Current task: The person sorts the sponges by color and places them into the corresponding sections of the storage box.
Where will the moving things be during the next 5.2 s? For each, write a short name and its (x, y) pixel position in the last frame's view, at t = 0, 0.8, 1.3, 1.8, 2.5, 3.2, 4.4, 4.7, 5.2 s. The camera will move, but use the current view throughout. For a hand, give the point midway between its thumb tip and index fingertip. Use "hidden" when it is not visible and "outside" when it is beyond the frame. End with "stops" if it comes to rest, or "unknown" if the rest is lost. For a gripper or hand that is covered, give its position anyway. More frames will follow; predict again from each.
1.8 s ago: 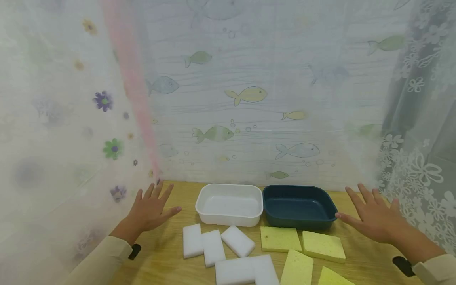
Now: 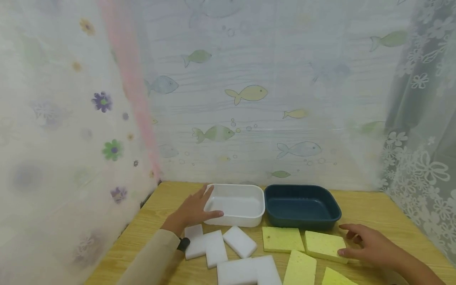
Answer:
yellow sponge: (326, 246) (327, 246) (326, 238) (310, 228) (286, 215) (264, 201) (230, 201) (224, 203) (220, 205)
right hand: (338, 236) (339, 247) (337, 237) (321, 229) (295, 217) (273, 202) (239, 204) (233, 206) (227, 208)

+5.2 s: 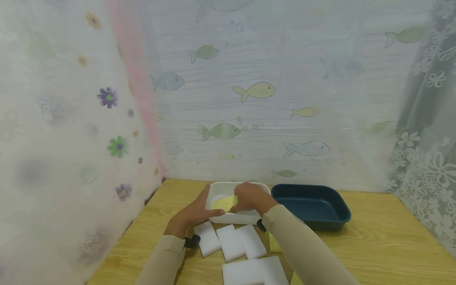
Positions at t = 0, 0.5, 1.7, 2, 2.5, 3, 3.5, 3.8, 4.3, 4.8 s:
yellow sponge: (295, 279) (295, 279) (295, 279) (295, 279) (295, 279) (295, 279) (318, 259) (320, 262) (313, 265) (305, 246)
right hand: (233, 208) (233, 208) (261, 211) (285, 217) (305, 238) (307, 255) (310, 263) (312, 263) (311, 259) (303, 240)

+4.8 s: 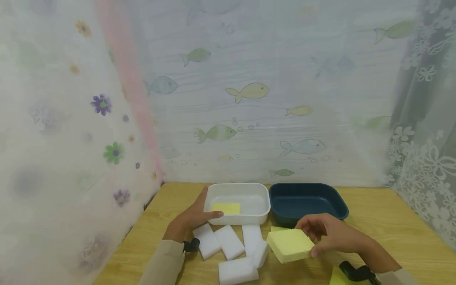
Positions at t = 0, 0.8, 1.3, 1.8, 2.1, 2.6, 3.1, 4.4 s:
yellow sponge: (290, 245) (270, 221) (252, 204) (241, 196) (236, 196) (228, 198) (226, 203) (223, 205)
right hand: (302, 239) (279, 219) (261, 204) (249, 197) (243, 196) (236, 197) (233, 203) (226, 197)

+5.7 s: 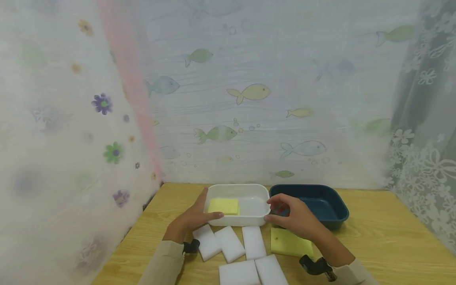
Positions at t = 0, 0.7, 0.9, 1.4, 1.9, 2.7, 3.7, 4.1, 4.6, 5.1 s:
yellow sponge with a dark spot: (290, 242) (290, 242) (290, 242) (290, 242) (290, 242) (292, 242) (289, 240) (288, 241) (284, 231) (279, 223)
right hand: (263, 211) (286, 221) (293, 224) (303, 236) (307, 240) (305, 244) (303, 242) (301, 239) (299, 229) (295, 222)

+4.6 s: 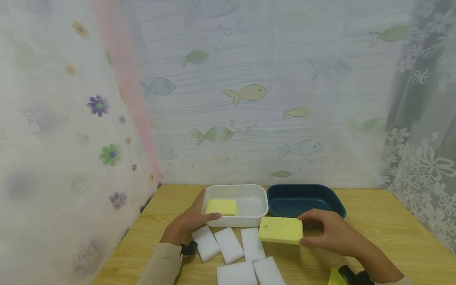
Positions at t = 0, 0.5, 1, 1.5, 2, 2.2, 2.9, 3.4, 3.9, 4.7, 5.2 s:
yellow sponge with a dark spot: (281, 230) (276, 223) (268, 211) (261, 207) (255, 203) (253, 202) (252, 205) stops
right hand: (296, 229) (292, 221) (283, 212) (271, 209) (261, 203) (258, 202) (256, 209) (259, 207) (279, 213) (339, 257) unknown

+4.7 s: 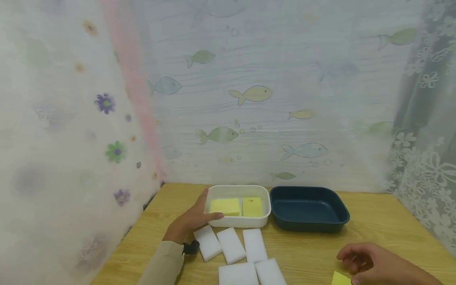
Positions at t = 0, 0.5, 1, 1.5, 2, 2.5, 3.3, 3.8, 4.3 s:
bright yellow sponge: (341, 279) (339, 276) (336, 274) (334, 272) (332, 271) (331, 269) (309, 249) (292, 226) (278, 214)

